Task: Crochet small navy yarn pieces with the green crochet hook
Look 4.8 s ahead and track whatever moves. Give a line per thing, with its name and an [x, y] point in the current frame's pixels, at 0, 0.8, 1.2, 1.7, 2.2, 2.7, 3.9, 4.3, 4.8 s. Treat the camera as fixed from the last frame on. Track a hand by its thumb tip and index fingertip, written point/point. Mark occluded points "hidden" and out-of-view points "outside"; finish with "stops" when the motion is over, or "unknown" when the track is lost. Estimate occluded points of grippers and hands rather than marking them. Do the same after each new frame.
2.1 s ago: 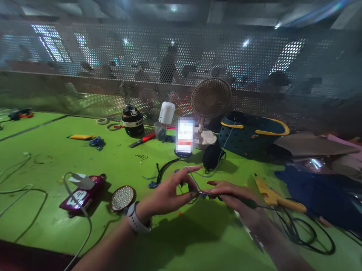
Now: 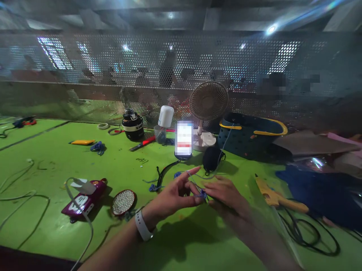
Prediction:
green crochet hook: [225, 206] [231, 201] [223, 208] [238, 200] [226, 191] [223, 206] [224, 200] [236, 195] [233, 192]
small navy crochet piece: [203, 195] [203, 190] [204, 195] [198, 194] [206, 194] [205, 193] [211, 198] [208, 195] [208, 196]
left hand: [202, 201]/[200, 168] [204, 191]/[186, 160] [205, 194]/[196, 168] [196, 192]/[198, 169] [204, 197]/[198, 167] [205, 194]/[201, 172] [210, 200]/[200, 170] [205, 195]/[203, 171] [204, 199]/[203, 171]
right hand: [210, 200]/[204, 192] [210, 195]/[205, 190] [212, 200]/[205, 194] [223, 198]/[218, 195] [219, 186]/[214, 187] [213, 199]/[205, 193] [217, 203]/[208, 194] [224, 191]/[218, 188] [227, 188]/[222, 185]

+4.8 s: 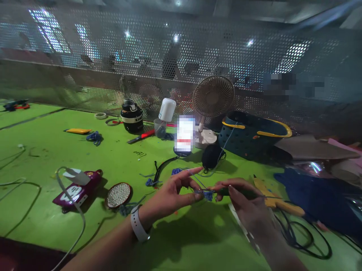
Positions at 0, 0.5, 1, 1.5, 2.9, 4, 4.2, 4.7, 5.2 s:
green crochet hook: [234, 193] [240, 194] [239, 198] [217, 201] [226, 189] [228, 188] [230, 189] [227, 190] [231, 203]
small navy crochet piece: [207, 195] [204, 196] [203, 194] [199, 189] [200, 189] [197, 184] [199, 183] [201, 187] [203, 191]
left hand: [203, 198]/[203, 169] [200, 198]/[201, 167] [197, 196]/[205, 183] [200, 192]/[198, 167] [201, 199]/[200, 167] [202, 188]/[201, 178] [199, 184]/[200, 178] [201, 186]/[196, 167] [204, 190]/[200, 172]
right hand: [228, 188]/[223, 184] [227, 190]/[221, 188] [220, 192]/[213, 190] [206, 198]/[195, 193] [215, 183]/[214, 184] [218, 181]/[216, 183] [219, 183]/[217, 183] [217, 183]/[215, 184] [213, 198]/[206, 193]

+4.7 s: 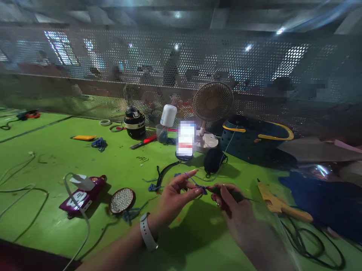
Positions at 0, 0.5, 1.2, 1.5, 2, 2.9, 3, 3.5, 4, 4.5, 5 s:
green crochet hook: [229, 194] [233, 207] [232, 212] [224, 210] [216, 205] [232, 209] [233, 208] [239, 208] [237, 201] [232, 201] [224, 207]
small navy crochet piece: [203, 191] [205, 196] [203, 198] [203, 197] [205, 197] [199, 195] [198, 195] [194, 199] [194, 200] [207, 196] [207, 196]
left hand: [203, 190]/[198, 172] [206, 194]/[202, 176] [206, 198]/[197, 165] [205, 194]/[198, 168] [205, 196]/[198, 170] [198, 194]/[199, 170] [197, 193]/[199, 170] [194, 195]/[201, 173] [195, 196]/[203, 175] [207, 198]/[200, 169] [209, 198]/[199, 170]
right hand: [219, 187]/[217, 189] [215, 203]/[208, 198] [214, 205]/[205, 201] [212, 206]/[203, 201] [211, 206]/[202, 200] [221, 209]/[215, 202] [222, 209]/[216, 201] [227, 209]/[220, 202] [227, 199]/[224, 198] [218, 198]/[215, 195] [214, 203]/[207, 198]

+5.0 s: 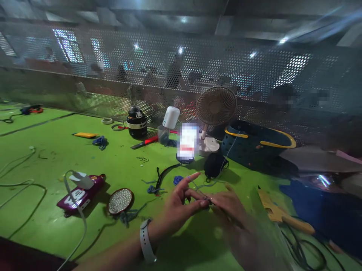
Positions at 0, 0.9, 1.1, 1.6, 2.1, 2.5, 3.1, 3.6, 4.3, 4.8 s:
green crochet hook: [225, 214] [243, 202] [231, 204] [234, 209] [237, 213] [231, 219] [229, 221] [233, 220] [239, 204] [237, 203]
small navy crochet piece: [208, 202] [200, 207] [206, 204] [212, 202] [211, 202] [210, 201] [211, 207] [212, 204] [209, 202] [209, 202]
left hand: [210, 204]/[200, 174] [201, 207]/[207, 185] [208, 208]/[204, 179] [211, 207]/[201, 175] [208, 202]/[205, 179] [209, 205]/[205, 179] [211, 212]/[201, 174] [210, 210]/[201, 173] [206, 205]/[204, 177] [205, 204]/[204, 176]
right hand: [215, 209]/[208, 204] [228, 198]/[225, 198] [218, 198]/[213, 197] [218, 206]/[212, 196] [220, 203]/[214, 198] [218, 209]/[213, 202] [217, 213]/[210, 207] [220, 210]/[215, 205] [226, 201]/[224, 197] [227, 198]/[224, 196]

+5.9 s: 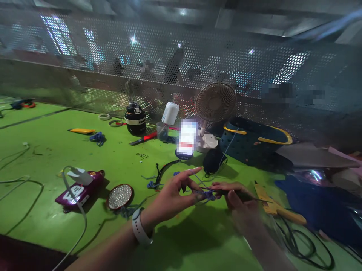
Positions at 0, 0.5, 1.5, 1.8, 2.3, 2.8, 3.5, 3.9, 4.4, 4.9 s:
green crochet hook: [238, 195] [238, 195] [241, 192] [239, 194] [241, 196] [240, 197] [240, 198] [231, 208] [238, 206] [239, 199]
right hand: [228, 192]/[223, 190] [230, 190]/[223, 190] [235, 187]/[228, 188] [232, 189]/[224, 190] [229, 192]/[222, 193] [227, 190]/[220, 194] [224, 191]/[217, 192] [214, 200]/[207, 196] [215, 198]/[213, 194] [222, 193]/[219, 197]

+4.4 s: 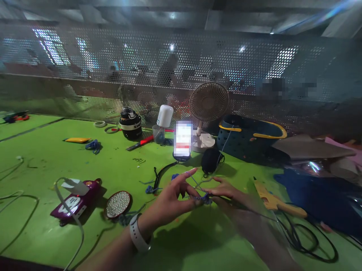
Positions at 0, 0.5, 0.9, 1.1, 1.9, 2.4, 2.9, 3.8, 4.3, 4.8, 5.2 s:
green crochet hook: [235, 205] [236, 198] [236, 197] [236, 198] [235, 196] [224, 211] [216, 209] [230, 195] [233, 214] [224, 219] [223, 213]
small navy crochet piece: [206, 199] [205, 201] [205, 203] [205, 203] [203, 201] [196, 195] [197, 194] [200, 197] [201, 204] [200, 199] [203, 196]
left hand: [203, 204]/[196, 169] [200, 204]/[199, 174] [199, 203]/[200, 175] [198, 202]/[202, 183] [195, 201]/[199, 175] [192, 194]/[196, 186] [199, 194]/[194, 170] [202, 203]/[202, 177] [202, 200]/[203, 182] [204, 197]/[196, 169] [205, 197]/[200, 174]
right hand: [213, 199]/[210, 195] [219, 193]/[217, 197] [219, 191]/[218, 196] [220, 190]/[217, 195] [219, 188]/[216, 193] [206, 203]/[197, 198] [205, 206]/[198, 200] [218, 188]/[213, 188] [215, 212]/[206, 202] [207, 206]/[201, 202] [209, 204]/[202, 199]

